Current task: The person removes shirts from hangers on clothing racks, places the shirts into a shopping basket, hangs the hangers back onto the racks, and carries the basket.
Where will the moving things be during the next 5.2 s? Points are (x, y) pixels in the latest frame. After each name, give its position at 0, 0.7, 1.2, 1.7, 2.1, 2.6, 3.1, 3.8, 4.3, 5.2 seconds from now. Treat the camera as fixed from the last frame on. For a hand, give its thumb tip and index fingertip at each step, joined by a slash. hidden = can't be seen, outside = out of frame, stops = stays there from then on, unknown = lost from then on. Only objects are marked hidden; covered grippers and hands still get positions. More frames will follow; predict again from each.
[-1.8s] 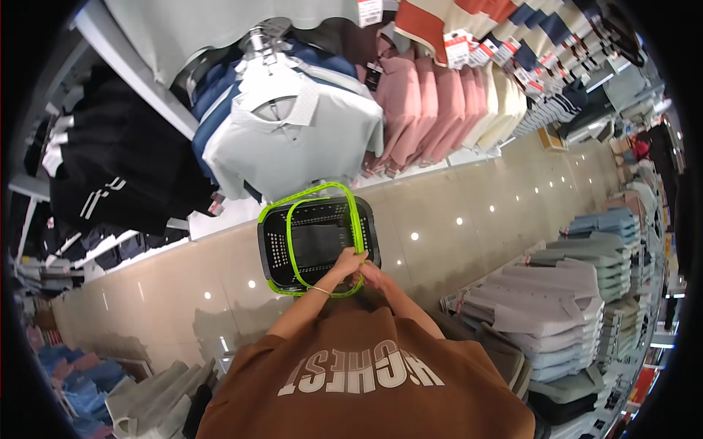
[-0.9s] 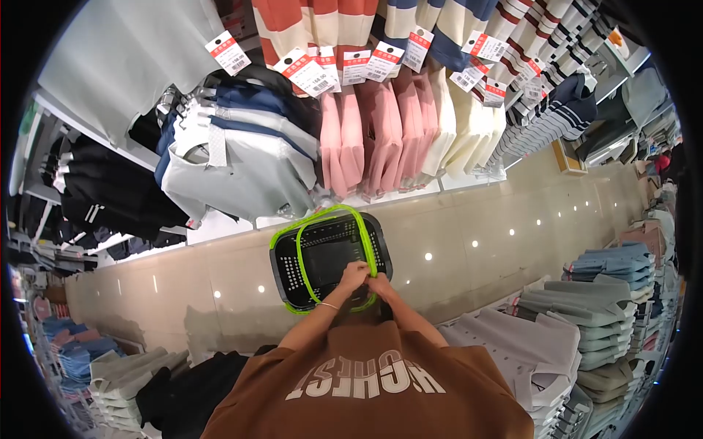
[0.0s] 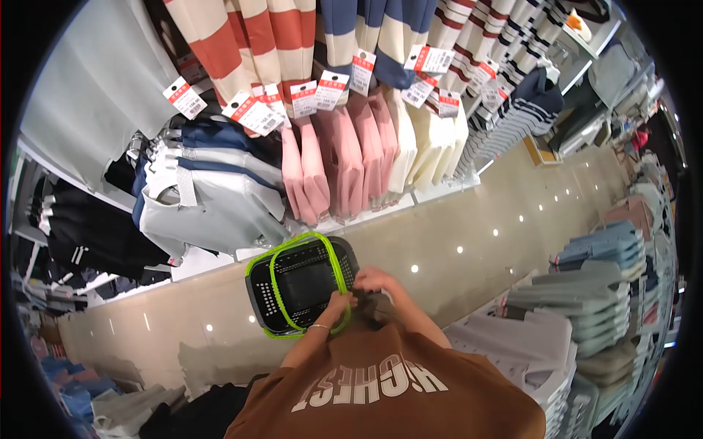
black shopping basket with green handles: (302, 284) (309, 275) (324, 267) (322, 272) (319, 279) (307, 292) (297, 298) stops
pink polo shirt: hidden (346, 162) (355, 156) (357, 158) (359, 157) (356, 163) (358, 207) (380, 233) (373, 234) (335, 284)
white plastic hanger: hidden hidden hidden hidden hidden hidden (387, 150) (414, 203) (397, 203) (377, 270)
left hand: (352, 293)/(352, 296) (365, 294)/(357, 292) (384, 288)/(378, 283) (396, 286)/(388, 282) (375, 295)/(375, 294) (339, 328)/(343, 328) (290, 351)/(291, 359) (280, 385)/(295, 388) (290, 391)/(298, 395) (237, 311)/(198, 278)
right hand: (358, 288)/(360, 288) (335, 146)/(353, 129) (344, 144)/(359, 127) (349, 140)/(365, 123) (357, 133)/(367, 116) (367, 149)/(380, 135) (412, 239)/(423, 217) (445, 279)/(451, 266) (443, 272)/(448, 259) (440, 308)/(441, 292)

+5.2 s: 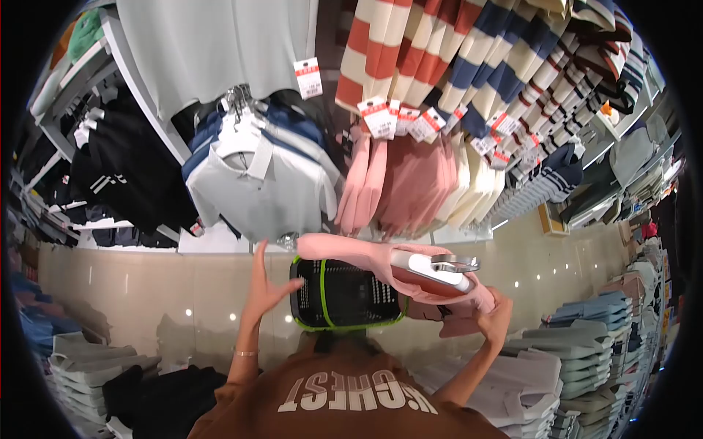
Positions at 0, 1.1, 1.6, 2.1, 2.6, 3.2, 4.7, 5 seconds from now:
pink polo shirt: (395, 277) (383, 308) (321, 317) (224, 292) (175, 281) (161, 259) (116, 239) (121, 248)
white plastic hanger: (435, 270) (427, 290) (370, 294) (258, 274) (196, 258) (181, 233) (119, 232) (121, 239)
left hand: (299, 282)/(265, 241) (309, 297)/(321, 301) (247, 302)/(257, 298) (168, 271)/(177, 271) (136, 272)/(141, 269) (129, 256)/(135, 254) (104, 246)/(108, 240) (116, 247)/(117, 237)
right hand: (480, 307)/(481, 294) (436, 308)/(432, 285) (383, 311)/(383, 283) (290, 297)/(287, 266) (218, 275)/(215, 254) (199, 248)/(195, 230) (123, 241)/(127, 229) (125, 250)/(131, 235)

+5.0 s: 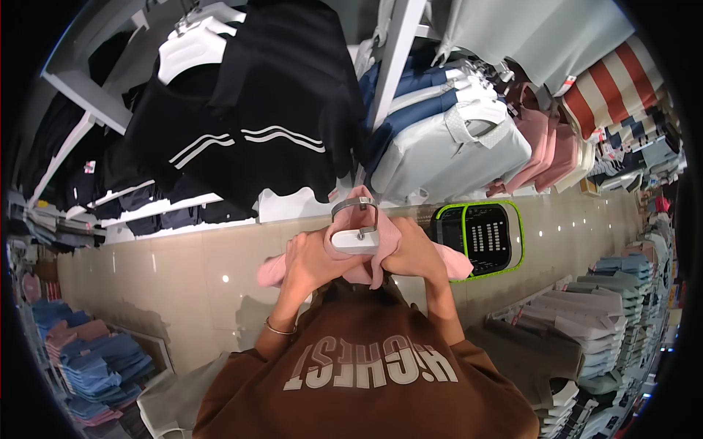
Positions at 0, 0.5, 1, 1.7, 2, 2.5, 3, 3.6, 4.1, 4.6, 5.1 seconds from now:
pink polo shirt: (362, 255) (388, 247) (382, 253) (359, 234) (360, 240) (366, 233) (351, 252) (345, 249) (329, 242) (256, 257) (210, 246)
white plastic hanger: (355, 239) (344, 223) (354, 232) (454, 200) (464, 218) (446, 204) (388, 241) (386, 233) (396, 208) (286, 230) (232, 224)
left hand: (360, 257)/(341, 238) (344, 241)/(339, 223) (352, 249)/(348, 229) (333, 261)/(329, 252) (377, 257)/(371, 243) (375, 261)/(384, 261) (367, 267)/(382, 258) (347, 271)/(354, 273) (336, 285)/(342, 278) (280, 268)/(288, 264) (253, 247)/(261, 245)
right hand: (382, 257)/(374, 229) (459, 271)/(452, 248) (451, 274)/(450, 245) (465, 274)/(465, 229) (466, 293)/(467, 259) (458, 284)/(459, 233) (426, 291)/(428, 273) (410, 290)/(410, 262) (408, 270)/(409, 256) (324, 276)/(315, 253) (260, 255)/(265, 243)

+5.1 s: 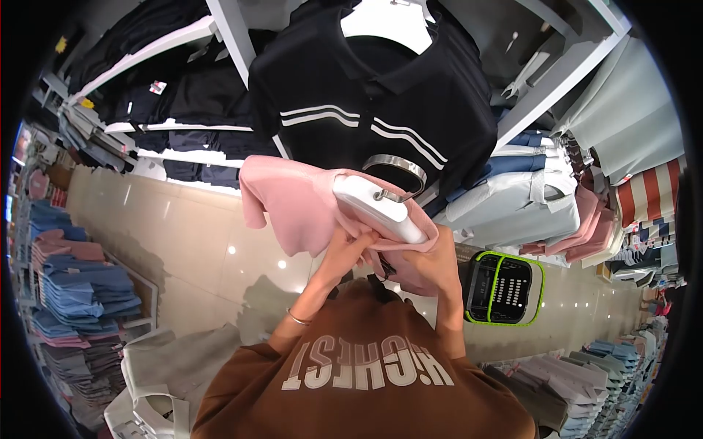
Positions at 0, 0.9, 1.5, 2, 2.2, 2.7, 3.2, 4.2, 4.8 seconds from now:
pink polo shirt: (330, 217) (332, 179) (347, 179) (343, 171) (348, 171) (361, 178) (371, 182) (376, 196) (387, 200)
white plastic hanger: (376, 204) (358, 160) (381, 167) (382, 164) (388, 164) (410, 172) (413, 176) (417, 197) (430, 204)
left hand: (375, 233)/(378, 234) (355, 206)/(366, 214) (358, 207)/(367, 224) (357, 199)/(365, 214) (356, 203)/(362, 217) (370, 217)/(375, 218) (382, 228)/(382, 236) (388, 243)/(389, 246) (393, 254)/(394, 257)
right hand: (401, 243)/(404, 234) (374, 210)/(372, 201) (395, 221)/(395, 210) (388, 216)/(389, 207) (387, 219)/(388, 210) (402, 223)/(402, 211) (404, 229)/(409, 205) (411, 248)/(412, 236) (414, 262)/(434, 222)

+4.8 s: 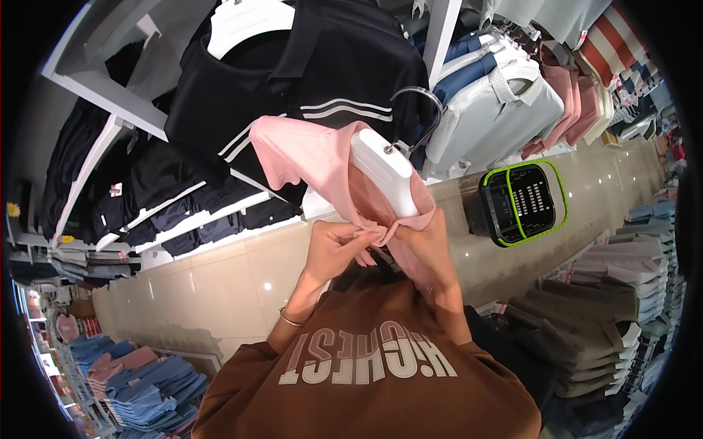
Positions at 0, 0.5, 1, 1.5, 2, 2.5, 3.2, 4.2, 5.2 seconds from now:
pink polo shirt: (338, 184) (330, 193) (339, 189) (346, 184) (370, 183) (443, 154) (516, 120) (550, 122) (581, 149)
white plastic hanger: (383, 165) (375, 172) (394, 171) (420, 183) (434, 178) (505, 155) (564, 139) (591, 137) (603, 167)
left hand: (373, 233)/(377, 235) (363, 242)/(372, 242) (363, 239)/(369, 236) (347, 210)/(351, 205) (399, 212)/(404, 209) (446, 204)/(454, 207) (510, 141)/(512, 147) (556, 142)/(555, 136) (532, 85)/(530, 105)
right hand: (396, 232)/(398, 180) (386, 237)/(390, 187) (402, 236)/(406, 191) (424, 241)/(424, 204) (445, 233)/(444, 206) (510, 207)/(509, 185) (562, 180)/(563, 161) (597, 167)/(597, 154) (612, 184)/(607, 171)

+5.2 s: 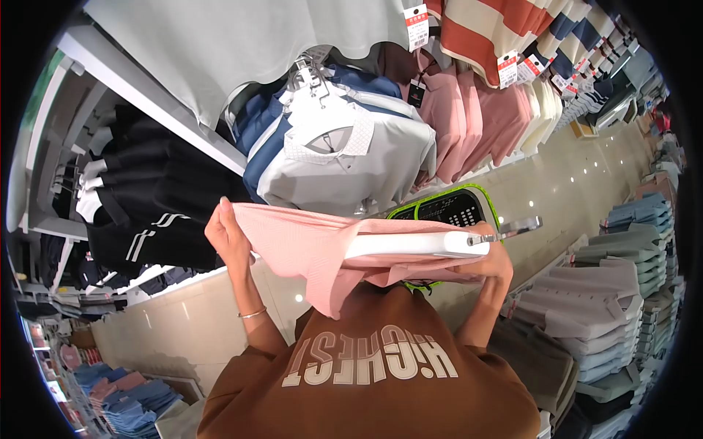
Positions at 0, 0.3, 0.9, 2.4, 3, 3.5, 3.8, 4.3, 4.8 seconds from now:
pink polo shirt: (330, 250) (334, 244) (333, 223) (338, 269) (469, 251) (576, 221) (527, 222) (486, 233) (486, 233)
white plastic hanger: (439, 244) (429, 239) (392, 211) (299, 252) (237, 203) (292, 211) (314, 225) (348, 223) (422, 237)
left hand: (225, 199)/(240, 217) (278, 181)/(283, 194) (279, 204)/(253, 175) (269, 257)/(274, 246) (230, 230)/(230, 226) (297, 235)/(293, 226) (316, 249)/(312, 244) (341, 251)/(336, 240) (389, 252)/(396, 238)
right hand: (454, 271)/(452, 247) (444, 268)/(441, 244) (406, 252)/(409, 223) (314, 276)/(331, 278) (569, 251)/(569, 234) (624, 208)/(622, 191) (549, 181)/(543, 180) (519, 209)/(519, 206) (492, 275)/(492, 247)

